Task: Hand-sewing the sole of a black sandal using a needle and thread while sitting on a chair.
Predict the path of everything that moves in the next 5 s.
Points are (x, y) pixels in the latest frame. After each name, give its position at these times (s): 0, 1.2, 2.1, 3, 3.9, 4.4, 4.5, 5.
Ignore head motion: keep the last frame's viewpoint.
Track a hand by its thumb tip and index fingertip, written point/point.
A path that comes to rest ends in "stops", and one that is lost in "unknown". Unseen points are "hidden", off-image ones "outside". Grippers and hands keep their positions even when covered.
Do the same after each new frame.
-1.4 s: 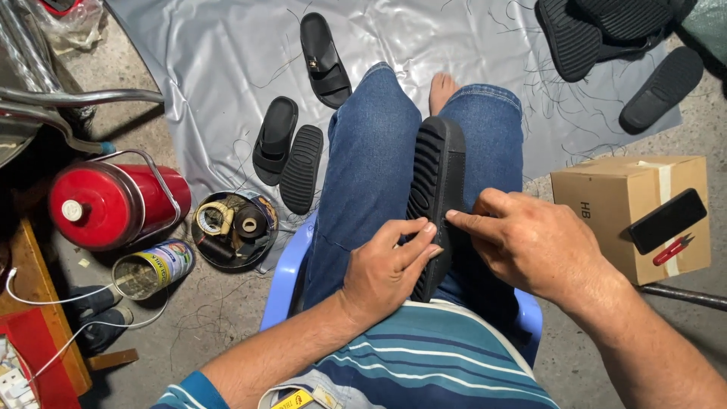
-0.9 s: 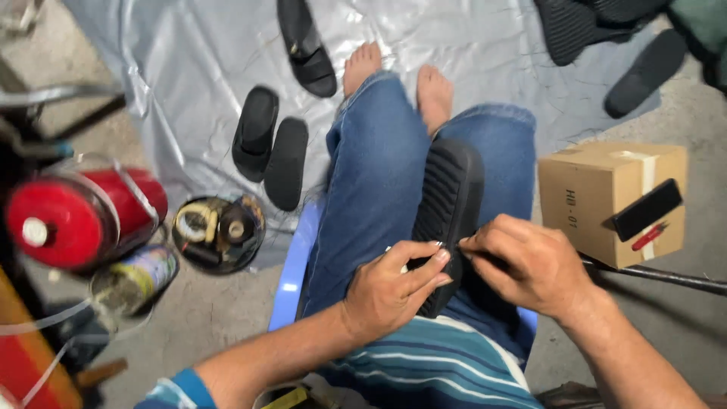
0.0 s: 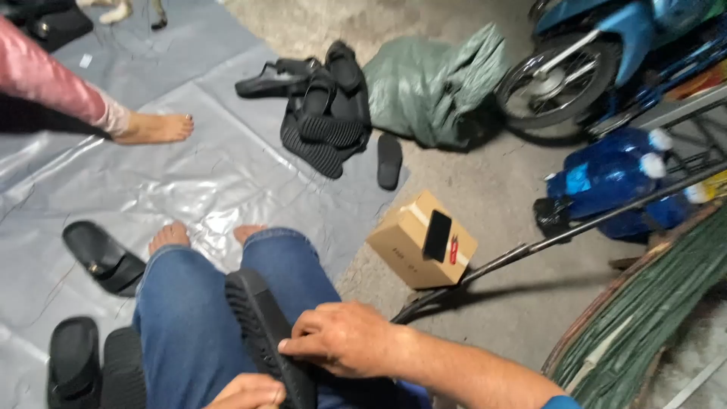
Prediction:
sewing awl needle: hidden hidden hidden (303, 343) (278, 346) stops
right hand: (308, 356)/(281, 348) (350, 334)/(307, 312) (392, 228)/(397, 232) (283, 341)/(275, 338) (315, 342)/(281, 343) (313, 352)/(283, 337) (307, 348)/(280, 339) (293, 348)/(275, 342)

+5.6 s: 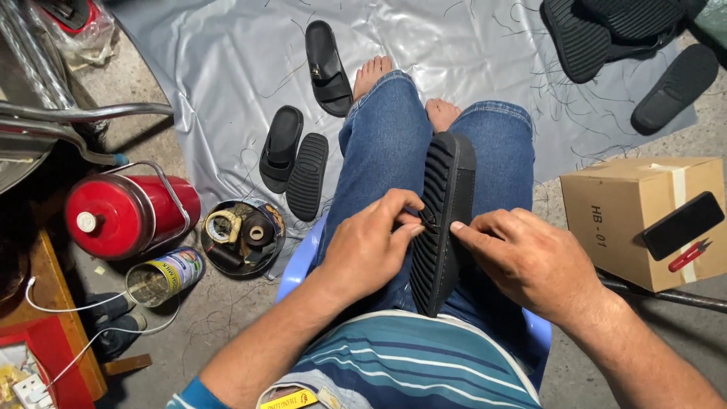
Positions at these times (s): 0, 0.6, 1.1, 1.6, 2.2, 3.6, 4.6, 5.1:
black slide sandal with ribbed sole: (443, 219) (444, 223) (437, 221) (427, 205) (442, 227) (442, 227) (440, 221) (441, 216)
sewing awl needle: hidden hidden (482, 239) (461, 244) (501, 244) (452, 226) (449, 221) (448, 218)
left hand: (418, 229)/(424, 212) (445, 248)/(460, 212) (434, 232)/(439, 232) (419, 259)/(423, 254) (414, 250)/(423, 223) (419, 237)/(414, 209) (436, 251)/(438, 230) (441, 251)/(441, 230)
right hand: (480, 247)/(457, 225) (547, 259)/(505, 218) (477, 248)/(467, 236) (466, 258)/(472, 255) (486, 253)/(490, 212) (495, 250)/(462, 226) (477, 248)/(454, 218) (466, 223)/(461, 217)

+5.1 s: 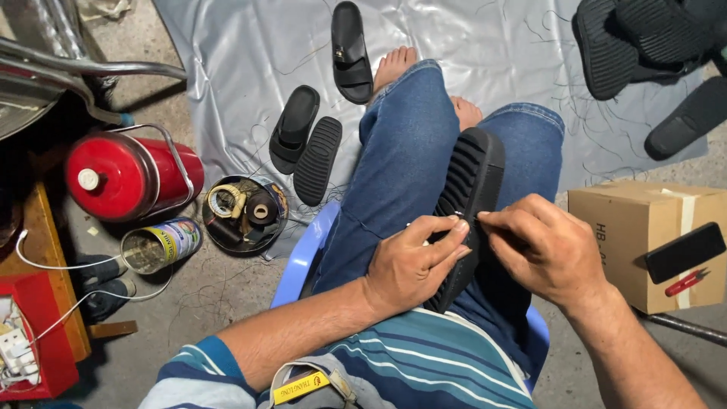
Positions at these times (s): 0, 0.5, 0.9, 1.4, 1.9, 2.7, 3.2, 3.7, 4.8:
sewing awl needle: (473, 217) hidden hidden hidden hidden (529, 233) (490, 251) hidden (512, 214)
left hand: (464, 249)/(467, 228) (427, 251)/(434, 252) (441, 232)/(475, 205) (456, 235)/(492, 205) (492, 244)/(496, 213) (471, 224)/(475, 217) (468, 253)/(470, 247) (462, 253)/(469, 247) (440, 230)/(457, 211)
right hand: (491, 224)/(487, 217) (495, 240)/(478, 218) (496, 247)/(477, 218) (576, 263)/(538, 216) (563, 261)/(529, 215) (495, 226)/(485, 222) (498, 248)/(495, 231) outside (488, 204)/(489, 198)

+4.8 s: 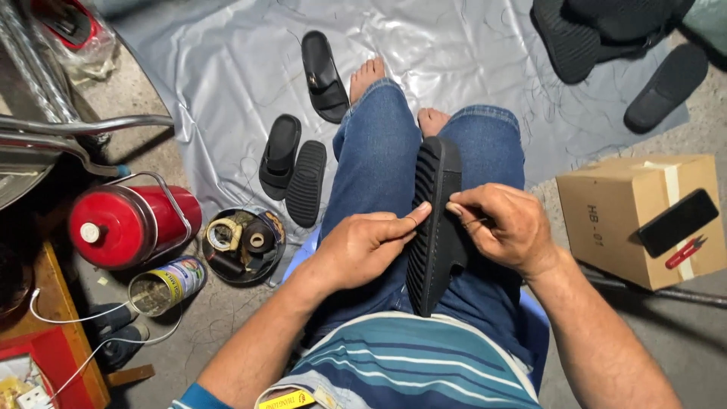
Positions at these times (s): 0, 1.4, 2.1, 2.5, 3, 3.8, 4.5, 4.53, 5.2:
sewing awl needle: (475, 214) hidden hidden hidden hidden hidden (462, 230) (465, 229) (492, 232)
left hand: (410, 238)/(424, 218) (435, 252)/(431, 224) (383, 246)/(390, 244) (411, 218)/(415, 196) (428, 234)/(448, 197) (440, 236)/(440, 233) (433, 261)/(436, 255) (433, 261)/(436, 256) (404, 243)/(410, 216)
right hand: (452, 207)/(451, 201) (477, 235)/(451, 212) (466, 235)/(448, 216) (470, 237)/(451, 215) (543, 251)/(504, 207) (485, 244)/(481, 183) (468, 241)/(477, 238) (469, 240)/(477, 238) (484, 239)/(488, 206)

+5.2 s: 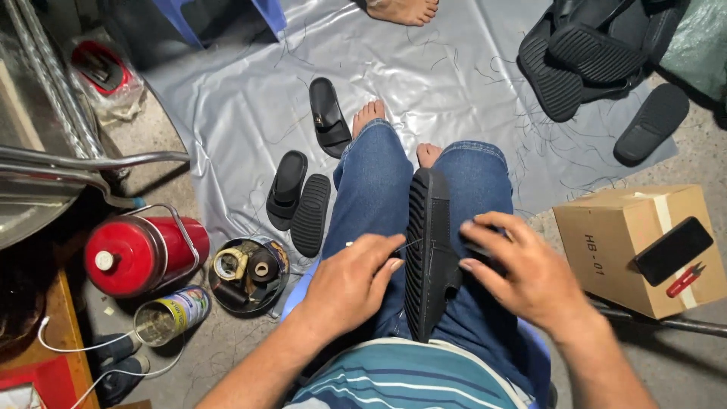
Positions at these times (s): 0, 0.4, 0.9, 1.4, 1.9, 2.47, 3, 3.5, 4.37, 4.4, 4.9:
black slide sandal with ribbed sole: (429, 253) (429, 253) (428, 251) (425, 250) (426, 247) (432, 241) (434, 237) (425, 251) (429, 259) (429, 253) (428, 247)
sewing awl needle: (482, 253) (472, 231) (479, 238) (439, 235) (435, 234) (439, 232) hidden hidden hidden hidden hidden
left hand: (397, 264)/(404, 238) (378, 314)/(404, 308) (391, 253)/(409, 223) (397, 252)/(396, 225) (427, 267)/(417, 238) (428, 273)/(424, 248) (386, 262)/(392, 252) (395, 239)/(395, 225) (441, 262)/(449, 239) (440, 258)/(447, 241) (425, 267)/(429, 259)
right hand: (474, 260)/(476, 229) (455, 226)/(454, 220) (458, 237)/(456, 232) (477, 255)/(445, 232) (472, 251)/(439, 228) (464, 244)/(444, 228) (470, 248)/(450, 223) (465, 263)/(438, 237) (522, 264)/(486, 227) (516, 266)/(484, 224) (474, 257)/(465, 250)

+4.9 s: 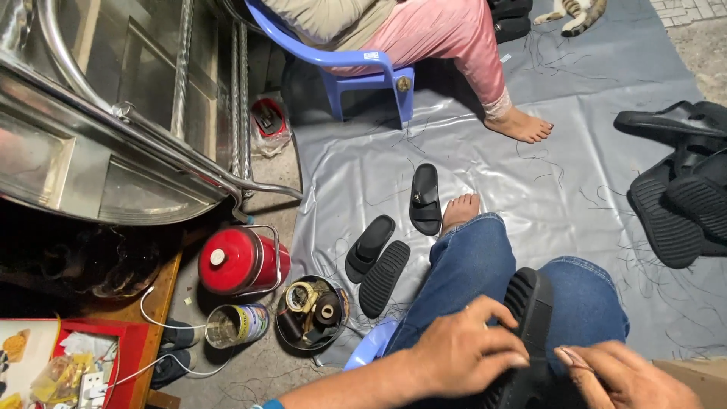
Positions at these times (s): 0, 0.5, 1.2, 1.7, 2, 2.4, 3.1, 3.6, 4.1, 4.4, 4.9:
sewing awl needle: hidden hidden (572, 338) (582, 360) (541, 335) (529, 329) (530, 325) hidden hidden hidden (571, 346)
left hand: (519, 358)/(523, 353) (513, 374)/(518, 372) (490, 385)/(504, 398) (482, 337)/(500, 326) (427, 268)/(426, 257) (516, 354)/(510, 326) (518, 354)/(518, 328) (471, 327)/(477, 328) (501, 334)/(532, 311) (499, 334)/(533, 312) (531, 338)/(532, 334)
right hand: (564, 372)/(554, 361) (705, 357)/(692, 356) (542, 328)/(540, 320) (554, 355)/(544, 332) (585, 372)/(552, 334) (566, 357)/(536, 328) (548, 339)/(538, 325) (557, 350)/(538, 325) (556, 353)/(535, 324) (625, 393)/(584, 330) (555, 350)/(545, 331)

